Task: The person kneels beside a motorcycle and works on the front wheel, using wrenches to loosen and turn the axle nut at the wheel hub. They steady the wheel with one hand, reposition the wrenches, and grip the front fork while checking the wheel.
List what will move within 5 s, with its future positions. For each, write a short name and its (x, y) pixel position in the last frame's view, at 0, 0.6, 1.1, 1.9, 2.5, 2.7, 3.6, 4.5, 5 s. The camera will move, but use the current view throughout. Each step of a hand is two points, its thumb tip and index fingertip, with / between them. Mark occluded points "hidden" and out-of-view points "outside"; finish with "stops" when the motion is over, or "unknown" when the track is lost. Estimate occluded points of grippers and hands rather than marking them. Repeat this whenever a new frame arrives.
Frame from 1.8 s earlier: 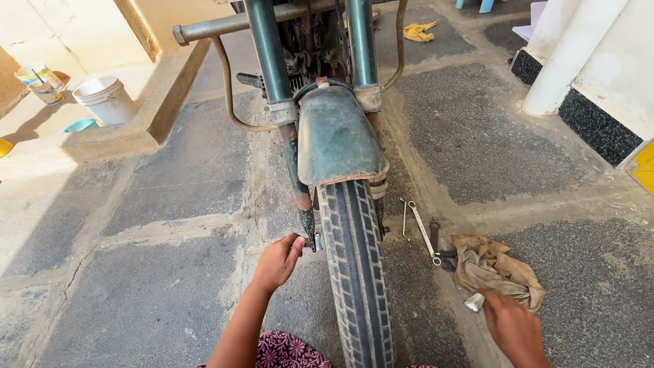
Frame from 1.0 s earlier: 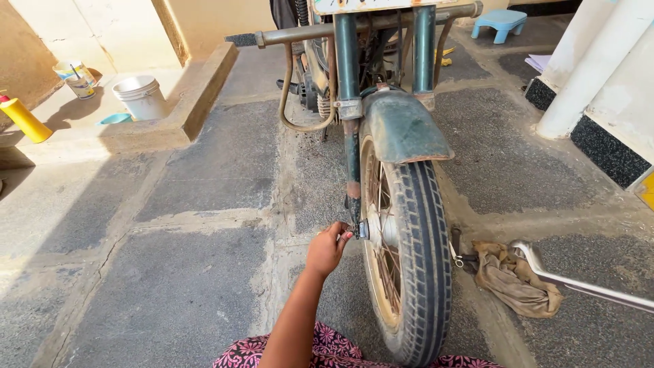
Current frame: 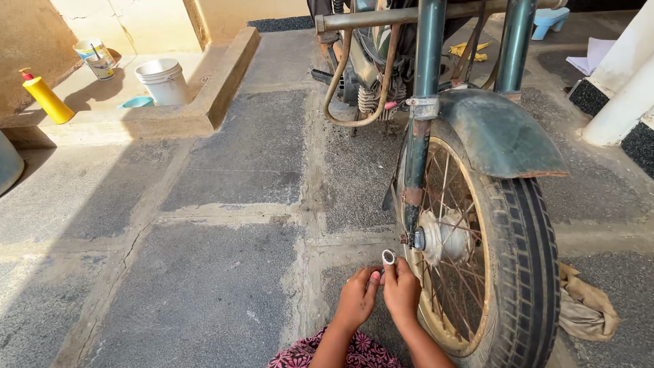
silver offset ring wrench: (389, 268) (369, 279) (378, 294) (389, 298) (375, 301) (386, 304) (382, 281) (381, 297) (380, 301)
left hand: (376, 273)/(377, 268) (374, 273)/(367, 277) (383, 280)/(374, 281) (392, 282)/(391, 271) (361, 274)/(361, 257) (378, 276)/(386, 288) (382, 279)/(387, 285) (385, 276)/(385, 274) (387, 276)/(388, 273)
right hand: (387, 260)/(387, 269) (380, 274)/(379, 265) (380, 309)/(383, 297) (391, 320)/(393, 309) (381, 318)/(373, 315) (401, 300)/(385, 305) (372, 329)/(381, 309) (379, 329)/(376, 318) (376, 329)/(374, 318)

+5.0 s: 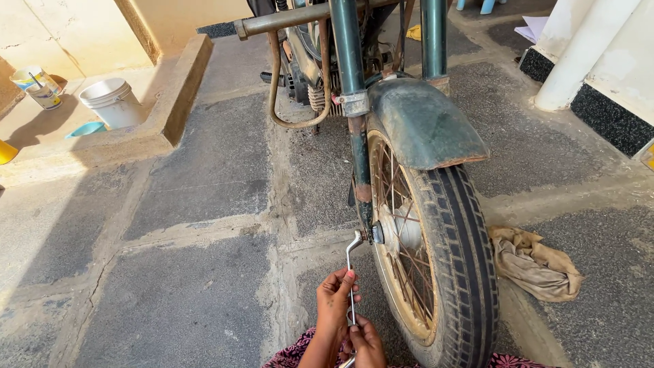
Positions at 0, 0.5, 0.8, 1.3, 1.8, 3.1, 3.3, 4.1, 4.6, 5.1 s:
silver offset ring wrench: (352, 298) (356, 301) (357, 304) (358, 300) (352, 290) (328, 201) (330, 250) (350, 288) (349, 294) (346, 285)
left hand: (352, 273)/(354, 269) (358, 274)/(358, 271) (358, 274)/(358, 270) (358, 280)/(364, 271) (357, 278)/(357, 264) (296, 203)/(332, 201) (290, 258)/(334, 248) (335, 318)/(344, 319) (349, 357)/(348, 336) (346, 286)/(338, 299)
right hand: (352, 326)/(350, 315) (359, 332)/(352, 326) (365, 327)/(352, 326) (364, 327)/(360, 316) (354, 346)/(363, 320) (356, 331)/(356, 318) (364, 324)/(361, 316) (380, 327)/(378, 315) (381, 328)/(384, 312) (372, 334)/(376, 320)

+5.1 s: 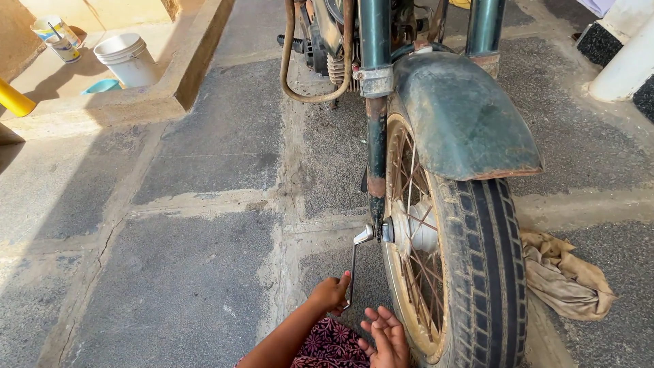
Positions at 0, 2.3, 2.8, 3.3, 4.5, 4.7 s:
silver offset ring wrench: (353, 270) (348, 252) (334, 216) (329, 168) (347, 278) (353, 289)
left hand: (352, 272)/(343, 283) (354, 248)/(352, 265) (335, 221)/(345, 209) (294, 148)/(336, 160) (315, 320)/(330, 319) (330, 358)/(338, 332)

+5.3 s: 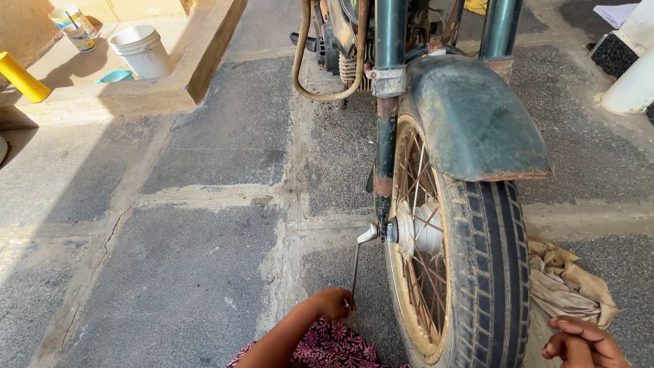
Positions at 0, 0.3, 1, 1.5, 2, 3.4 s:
silver offset ring wrench: (356, 270) (345, 251) (339, 175) (346, 271) (356, 281) (333, 174)
left hand: (349, 318)/(353, 312) (337, 256)/(337, 253) (324, 137)/(319, 127) (337, 312)/(321, 297) (352, 344)/(355, 343) (310, 139)/(311, 130)
right hand: (576, 329)/(568, 325) (598, 319)/(591, 313) (554, 314)/(550, 311) (557, 317)/(549, 311) (571, 328)/(561, 326) (541, 311)/(539, 294)

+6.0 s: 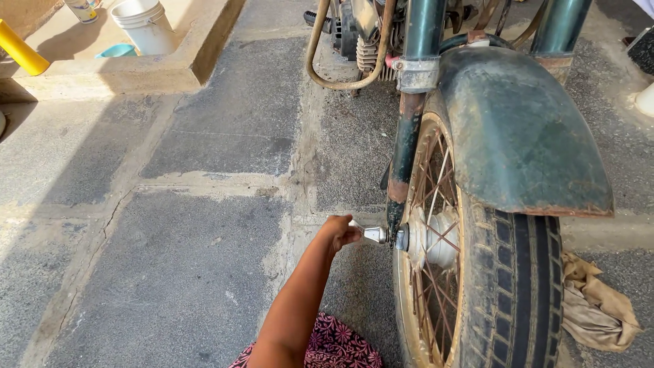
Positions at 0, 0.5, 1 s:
silver offset ring wrench: (357, 230) (358, 166) (359, 273)
left hand: (353, 215)/(356, 220) (331, 105)/(365, 122) (333, 278)/(340, 322)

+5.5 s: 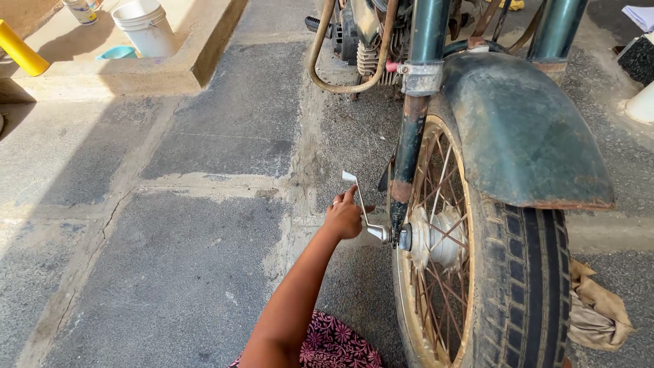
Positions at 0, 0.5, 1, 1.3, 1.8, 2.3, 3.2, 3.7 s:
silver offset ring wrench: (362, 204) (362, 165) (358, 283) (360, 286) (347, 231) (350, 199) (360, 275) (358, 272)
left hand: (357, 220)/(375, 209) (344, 93)/(368, 110) (328, 339)/(336, 340) (353, 347)/(350, 337) (342, 216)/(347, 217) (319, 145)/(331, 175) (357, 312)/(364, 314) (357, 301)/(357, 313)

